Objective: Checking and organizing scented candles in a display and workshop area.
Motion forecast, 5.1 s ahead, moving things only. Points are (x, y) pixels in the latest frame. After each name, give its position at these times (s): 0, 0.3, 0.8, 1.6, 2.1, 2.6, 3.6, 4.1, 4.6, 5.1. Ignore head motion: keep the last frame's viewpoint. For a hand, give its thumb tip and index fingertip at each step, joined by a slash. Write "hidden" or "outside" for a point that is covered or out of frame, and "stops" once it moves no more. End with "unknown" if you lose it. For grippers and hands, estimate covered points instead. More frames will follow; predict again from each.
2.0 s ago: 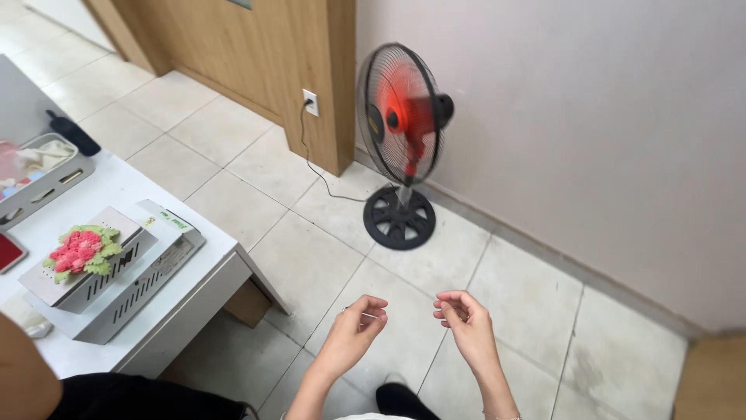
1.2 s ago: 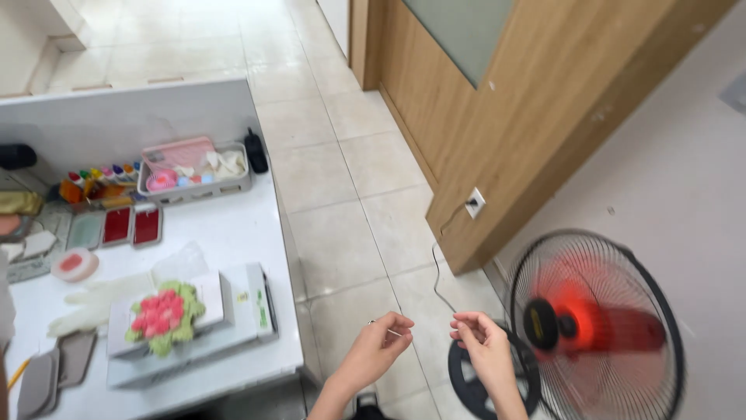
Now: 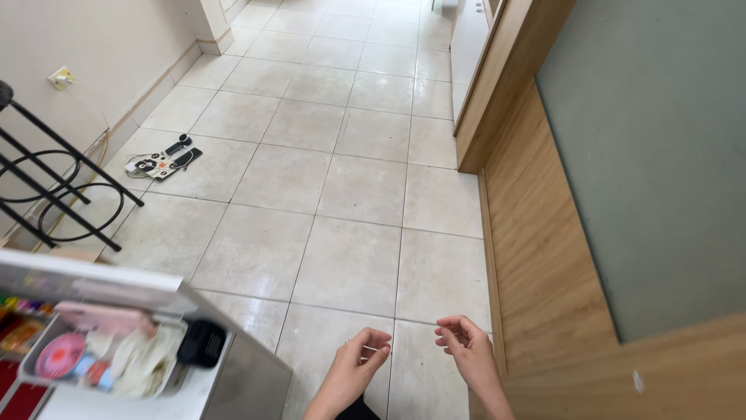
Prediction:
left hand: (388, 348)/(388, 342) (400, 235)/(402, 236) (413, 142)/(414, 143) (420, 49)/(420, 52) outside/(423, 0) outside outside outside outside outside
right hand: (444, 328)/(439, 324) (453, 243)/(449, 241) (456, 162)/(452, 163) (450, 55)/(447, 58) (453, 11)/(451, 14) outside outside (535, 1)/(539, 1) outside outside

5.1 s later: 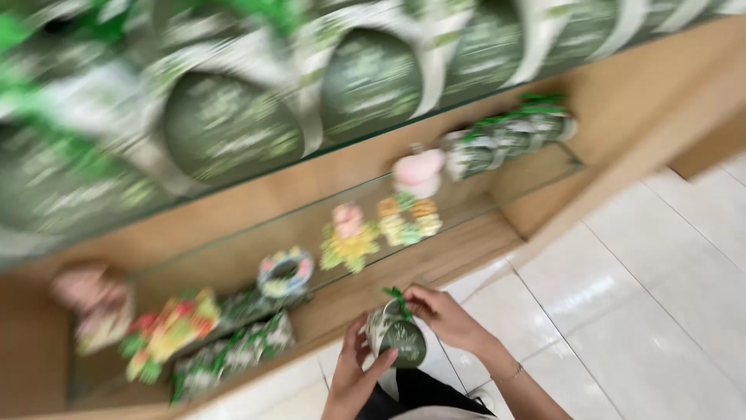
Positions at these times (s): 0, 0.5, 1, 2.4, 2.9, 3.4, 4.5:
green gift box with ribbon: (396, 336) (526, 412) outside outside outside outside outside
left hand: (394, 353)/(366, 315) (484, 402)/(474, 354) outside/(609, 393) outside outside outside outside
right hand: (408, 305)/(406, 302) (526, 383)/(521, 371) outside outside outside outside outside

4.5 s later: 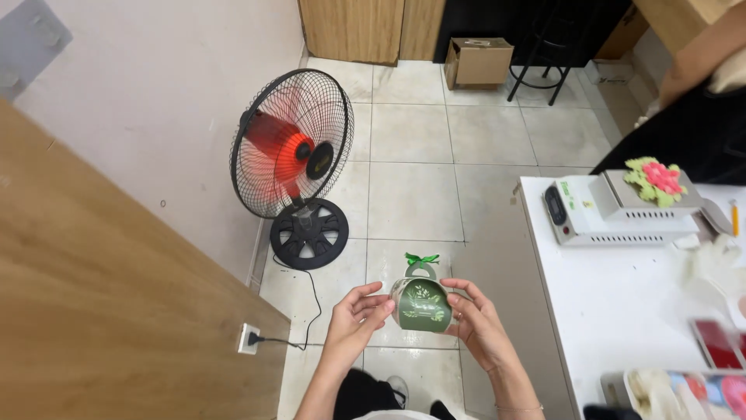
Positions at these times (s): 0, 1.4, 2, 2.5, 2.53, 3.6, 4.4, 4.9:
green gift box with ribbon: (422, 303) (499, 61) (571, 22) outside outside outside outside outside
left hand: (390, 304)/(381, 286) (484, 46)/(479, 54) (560, 7)/(555, 16) outside outside outside outside outside
right hand: (449, 296)/(440, 284) (523, 39)/(517, 49) (597, 4)/(589, 14) outside outside outside outside outside

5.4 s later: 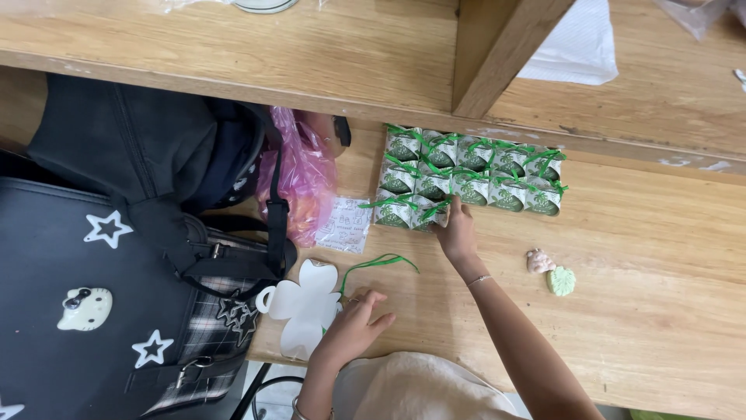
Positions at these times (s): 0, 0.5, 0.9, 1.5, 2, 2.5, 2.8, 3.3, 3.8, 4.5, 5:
green gift box with ribbon: (430, 212) (398, 243) (398, 243) (398, 243) hidden hidden hidden hidden hidden hidden hidden
left hand: (392, 318)/(380, 300) (389, 343)/(377, 324) (396, 407)/(378, 382) outside outside outside outside unknown
right hand: (429, 228)/(446, 194) (440, 288)/(452, 264) (439, 352)/(432, 338) outside outside outside outside outside outside unknown

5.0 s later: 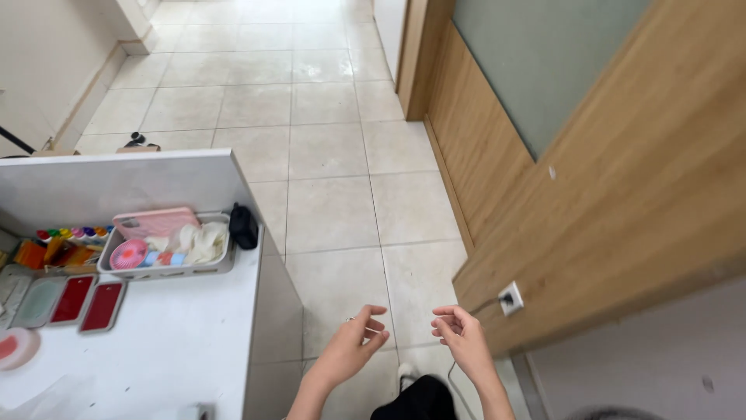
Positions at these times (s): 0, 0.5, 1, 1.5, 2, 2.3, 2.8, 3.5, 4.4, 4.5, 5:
left hand: (386, 332)/(383, 314) (393, 202)/(376, 184) (373, 97)/(372, 98) (360, 54)/(360, 58) (359, 0)/(360, 5) outside outside outside outside outside outside
right hand: (441, 321)/(437, 314) (429, 202)/(425, 201) (404, 105)/(402, 106) (396, 63)/(394, 65) (392, 6)/(391, 8) outside outside outside outside outside outside

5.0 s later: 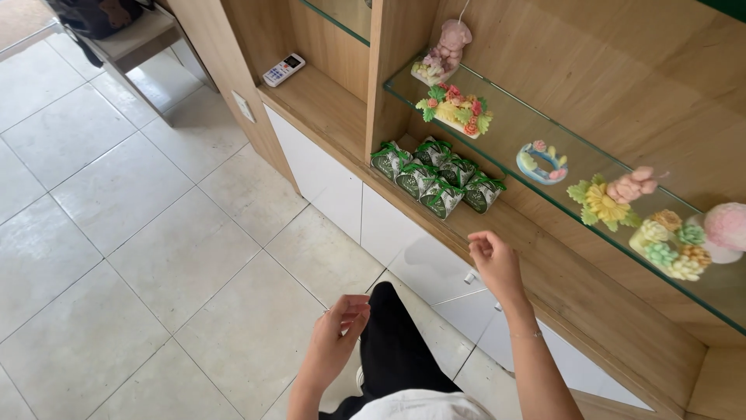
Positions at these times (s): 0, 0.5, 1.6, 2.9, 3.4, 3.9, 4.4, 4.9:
green gift box with ribbon: (441, 199) (453, 186) (426, 246) outside outside outside outside hidden
left hand: (364, 312)/(367, 299) (377, 210)/(379, 205) (413, 274)/(435, 228) outside outside outside outside outside
right hand: (471, 246)/(468, 241) (461, 187)/(465, 174) (451, 259)/(454, 262) outside outside outside outside unknown

